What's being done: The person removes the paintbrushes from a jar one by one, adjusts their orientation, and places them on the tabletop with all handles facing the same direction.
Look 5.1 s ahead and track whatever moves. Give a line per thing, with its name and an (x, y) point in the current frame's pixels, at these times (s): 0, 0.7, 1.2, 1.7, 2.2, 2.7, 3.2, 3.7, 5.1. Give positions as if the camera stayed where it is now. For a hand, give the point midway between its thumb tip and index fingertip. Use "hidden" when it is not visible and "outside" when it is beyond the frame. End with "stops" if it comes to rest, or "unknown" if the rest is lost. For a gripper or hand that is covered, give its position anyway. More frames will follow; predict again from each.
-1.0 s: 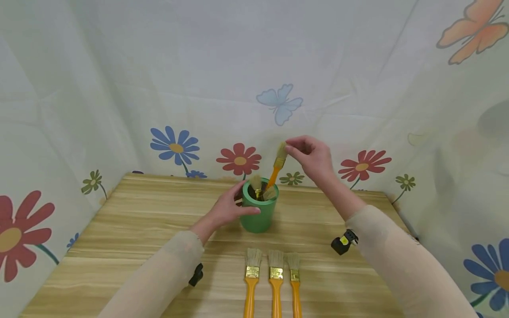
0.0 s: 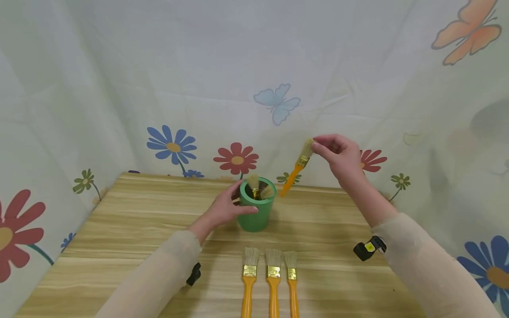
narrow orange-handled paintbrush: (297, 169) (300, 207) (303, 230) (310, 252) (313, 269) (314, 279) (314, 285) stops
right hand: (306, 143) (305, 177) (303, 199) (307, 215) (306, 231) (306, 240) (305, 247) (304, 247) (304, 209)

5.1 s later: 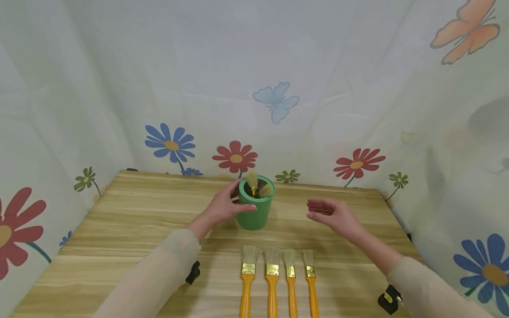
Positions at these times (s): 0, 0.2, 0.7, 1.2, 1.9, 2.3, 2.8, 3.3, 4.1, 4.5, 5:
narrow orange-handled paintbrush: (265, 191) (265, 191) (265, 191) (265, 191) (265, 191) (264, 193) (263, 192) (262, 193) (269, 184) (284, 179) (296, 190)
right hand: (302, 208) (296, 201) (279, 190) (269, 188) (261, 189) (259, 188) (260, 185) (268, 176) (290, 160) (304, 158) (313, 168)

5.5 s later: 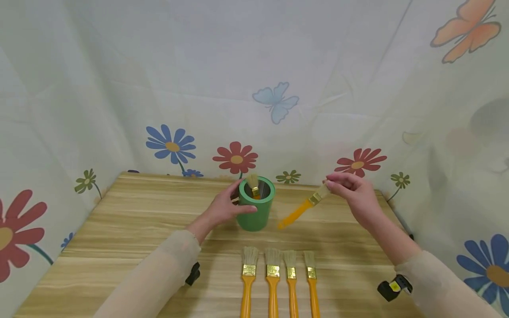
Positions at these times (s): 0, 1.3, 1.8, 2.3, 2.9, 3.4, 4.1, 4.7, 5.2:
narrow orange-handled paintbrush: (305, 207) (332, 258) (334, 276) (333, 283) (331, 284) stops
right hand: (320, 181) (328, 221) (324, 234) (321, 241) (315, 244) (315, 245) (316, 230) (301, 206) (287, 192)

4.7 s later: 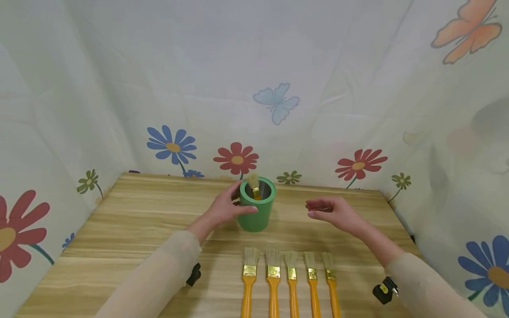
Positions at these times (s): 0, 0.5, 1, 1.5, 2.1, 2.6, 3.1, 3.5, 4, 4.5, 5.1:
right hand: (302, 207) (287, 192) (273, 184) (262, 179) (253, 178) (249, 177) (247, 177) (246, 178) (249, 178) (253, 173) (264, 166)

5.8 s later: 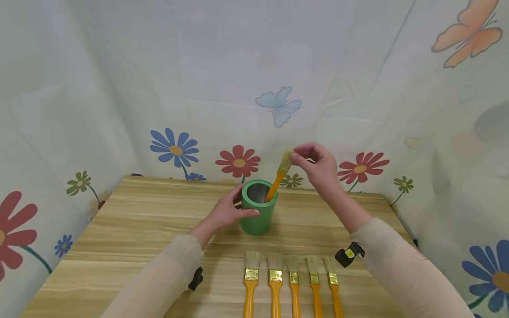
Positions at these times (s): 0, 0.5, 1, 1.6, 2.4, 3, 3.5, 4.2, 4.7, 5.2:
narrow orange-handled paintbrush: (279, 178) (292, 174) (310, 187) (316, 221) (336, 249) (352, 269) (356, 281) (356, 288) stops
right hand: (287, 154) (304, 148) (317, 161) (318, 189) (330, 214) (343, 231) (343, 242) (341, 251) stops

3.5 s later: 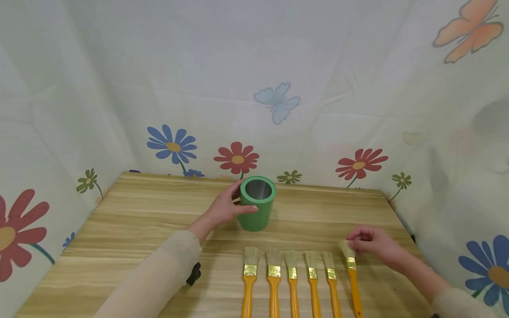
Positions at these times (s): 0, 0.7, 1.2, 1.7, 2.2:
right hand: (341, 239) (339, 248) (339, 250) (340, 251) (340, 244)

